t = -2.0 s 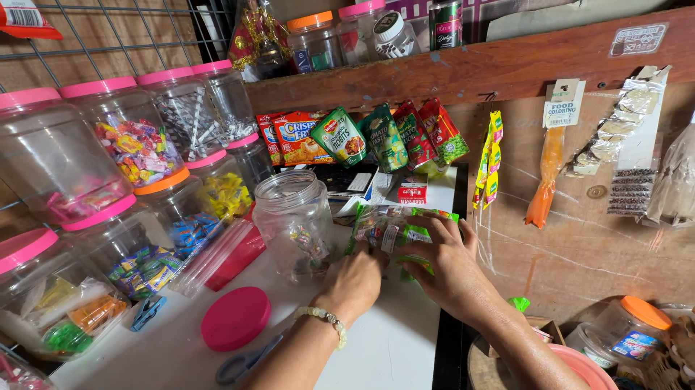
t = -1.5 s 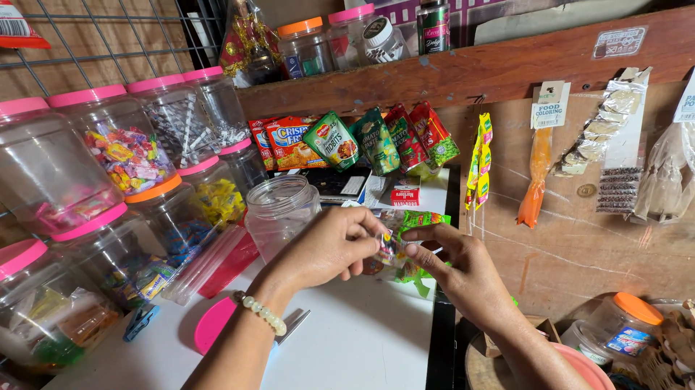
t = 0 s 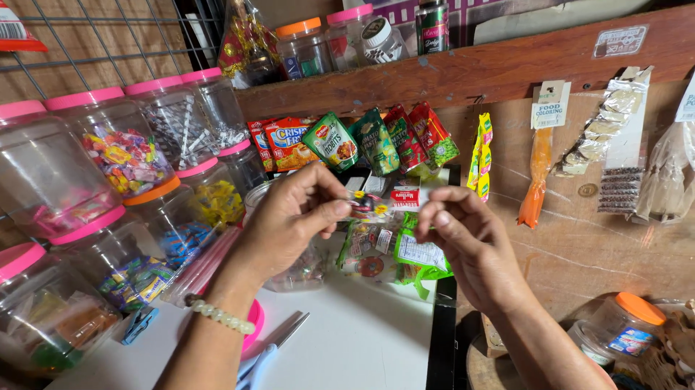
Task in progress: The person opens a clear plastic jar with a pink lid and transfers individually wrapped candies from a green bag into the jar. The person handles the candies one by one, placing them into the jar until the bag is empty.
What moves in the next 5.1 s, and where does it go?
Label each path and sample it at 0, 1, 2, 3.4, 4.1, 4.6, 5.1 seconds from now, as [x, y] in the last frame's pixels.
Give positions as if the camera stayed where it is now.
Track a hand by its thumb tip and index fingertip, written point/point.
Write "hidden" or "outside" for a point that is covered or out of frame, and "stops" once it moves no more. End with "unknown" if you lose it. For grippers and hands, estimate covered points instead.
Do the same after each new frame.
dark wrapped candy: [367, 206] [279, 176] hidden hidden hidden hidden hidden
red and yellow wrapped candy: hidden hidden hidden [393, 211] [271, 185] hidden hidden
left hand: [348, 209]/[340, 206] [271, 171]/[258, 175] [400, 288]/[408, 280] [376, 199]/[366, 198] [263, 177]/[254, 174] [379, 291]/[389, 279] [389, 299]/[386, 288]
right hand: [440, 220]/[436, 205] [388, 224]/[380, 209] [426, 254]/[420, 243] [408, 229]/[411, 227] [403, 242]/[389, 226] [425, 264]/[410, 237] [421, 260]/[411, 241]

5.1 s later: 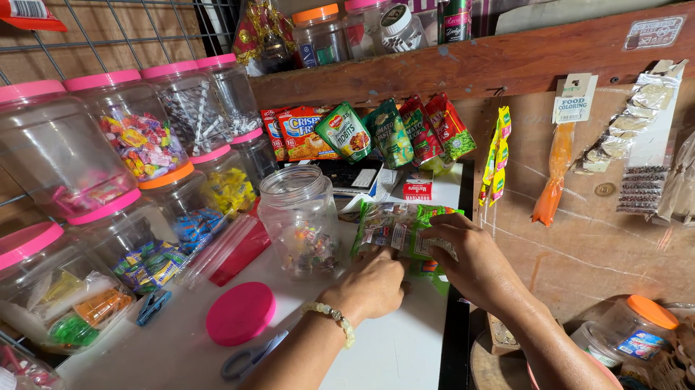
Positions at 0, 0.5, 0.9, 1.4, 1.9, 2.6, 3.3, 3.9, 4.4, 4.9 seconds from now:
green and clear candy bag: [405, 235] [409, 234] [413, 242] [413, 242] [413, 242] [413, 242] [411, 235] [414, 234] [408, 249] [408, 249]
multicolored wrapped candy: hidden hidden [396, 253] [401, 235] [414, 216] [291, 166] hidden hidden hidden hidden
yellow and pink wrapped candy: hidden hidden hidden hidden hidden hidden hidden [401, 256] [414, 227] [409, 227]
left hand: [400, 290]/[397, 279] [400, 276]/[392, 272] [381, 252]/[380, 253] [397, 219]/[390, 224] [401, 197]/[387, 197] [284, 160]/[275, 155] [407, 283]/[419, 268] [392, 252]/[384, 254] [402, 236]/[396, 230] [390, 223]/[387, 223]
right hand: [434, 252]/[425, 232] [431, 252]/[424, 235] [411, 257]/[409, 240] [418, 245]/[417, 241] [425, 233]/[427, 231] [416, 252]/[414, 239] [436, 272]/[431, 223] [412, 273]/[413, 233] [429, 233]/[427, 234] [431, 221]/[422, 214]

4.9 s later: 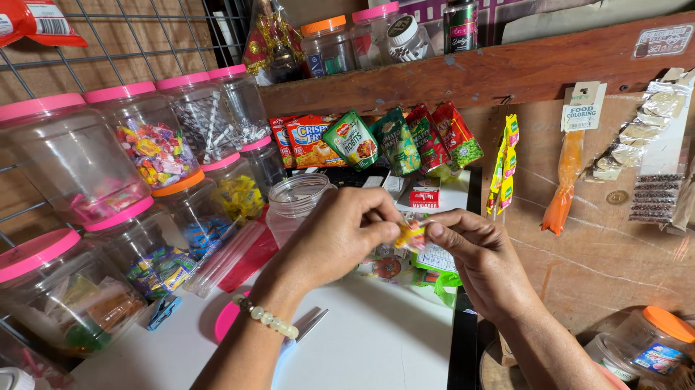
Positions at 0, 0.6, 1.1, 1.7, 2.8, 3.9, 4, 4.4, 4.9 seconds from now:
green and clear candy bag: [410, 258] [409, 249] [411, 242] [412, 247] [412, 247] [413, 244] [415, 243] [411, 255] [411, 255]
green and yellow wrapped candy: hidden hidden hidden hidden hidden hidden hidden [414, 252] [420, 228]
left hand: [393, 231]/[390, 231] [362, 229]/[360, 230] [395, 288]/[401, 285] [398, 247]/[384, 242] [327, 191]/[315, 177] [411, 279]/[428, 277] [411, 281]/[411, 275] [393, 254]/[398, 248] [411, 224]/[402, 227]
right hand: [433, 230]/[425, 223] [422, 282]/[415, 233] [428, 271]/[425, 237] [418, 251]/[412, 256] [416, 279]/[416, 237] [441, 261]/[441, 247] [440, 261]/[441, 247] [425, 263]/[418, 244] [430, 245]/[427, 230]

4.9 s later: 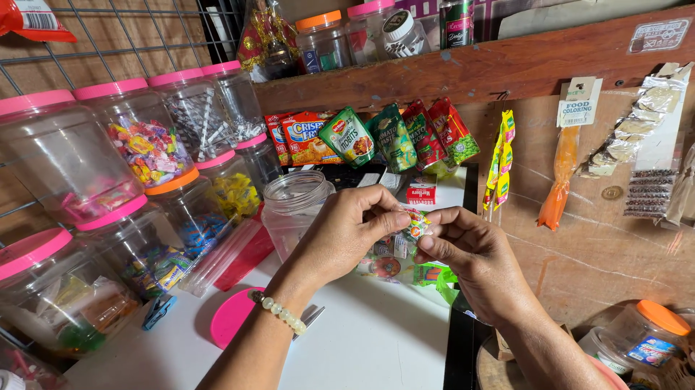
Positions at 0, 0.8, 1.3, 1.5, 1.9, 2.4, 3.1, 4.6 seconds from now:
green and clear candy bag: [408, 256] [408, 256] [409, 237] [410, 235] [412, 247] stops
green wrapped candy: hidden hidden hidden hidden [406, 266] [416, 241] hidden hidden
left hand: [407, 220]/[399, 223] [301, 174]/[287, 160] [398, 282]/[411, 257] [399, 280]/[403, 268] [403, 286]/[397, 266] [408, 247]/[402, 235] [314, 183]/[299, 159] [372, 269]/[366, 276]
right hand: [427, 241]/[424, 226] [413, 278]/[407, 268] [423, 270]/[410, 241] [423, 265]/[413, 237] [411, 280]/[406, 253] [431, 238]/[428, 238] [425, 277]/[422, 231] [421, 249]/[421, 241]

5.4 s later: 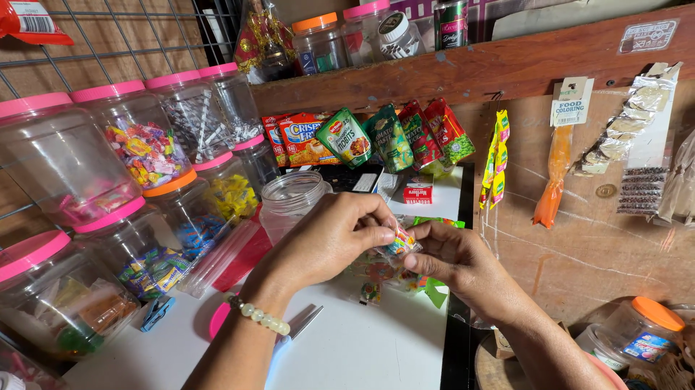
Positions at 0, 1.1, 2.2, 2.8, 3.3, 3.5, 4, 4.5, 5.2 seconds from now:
blue and orange wrapped candy: [400, 242] [362, 204] hidden hidden hidden hidden hidden hidden hidden
red and green wrapped candy: hidden [373, 339] [401, 257] [393, 247] [391, 240] [338, 177] hidden hidden hidden
green and orange wrapped candy: [369, 291] [369, 291] [369, 291] [369, 291] [369, 291] [369, 291] [369, 291] [380, 274] [397, 248]
left hand: [393, 236]/[389, 235] [349, 190]/[352, 191] [401, 253]/[387, 247] [380, 240]/[365, 238] [373, 236]/[364, 230] [319, 185]/[311, 181] [360, 250]/[351, 240] [390, 307]/[378, 291] [389, 239]/[379, 245]
right hand: [408, 263]/[400, 245] [398, 266]/[390, 260] [401, 275]/[406, 237] [416, 250]/[417, 250] [411, 248]/[411, 246] [404, 259]/[402, 239] [395, 274]/[389, 261] [400, 279]/[396, 258] [412, 249]/[410, 258]

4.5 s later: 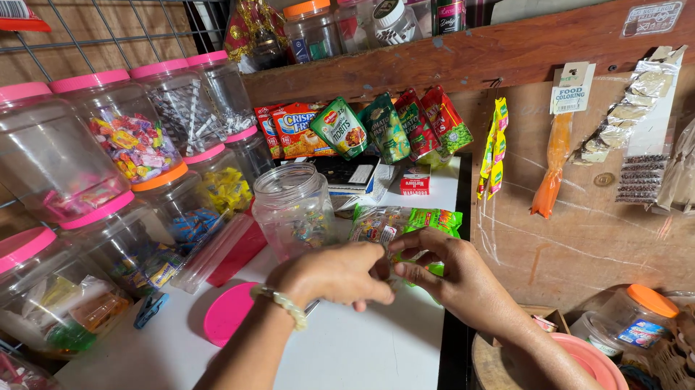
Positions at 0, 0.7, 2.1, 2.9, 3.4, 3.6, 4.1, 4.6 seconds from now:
green and clear candy bag: [402, 234] [402, 234] [407, 235] [404, 254] [404, 254] [404, 254] [404, 254] [398, 239]
green and orange wrapped candy: [378, 266] [393, 241] hidden hidden hidden hidden hidden hidden
orange-yellow wrapped candy: hidden hidden hidden [407, 229] [418, 228] [420, 226] [292, 154] hidden
left hand: [386, 300]/[375, 284] [385, 232]/[375, 238] [386, 284]/[391, 278] [395, 232]/[389, 228] [405, 238]/[403, 222] [405, 233]/[402, 220] [283, 162]/[278, 150] [375, 279]/[374, 274]
right hand: [397, 271]/[393, 251] [409, 241]/[406, 250] [419, 270]/[407, 243] [427, 237]/[417, 234] [442, 223]/[437, 226] [444, 220]/[435, 222] [413, 252]/[410, 242] [414, 265]/[406, 238]

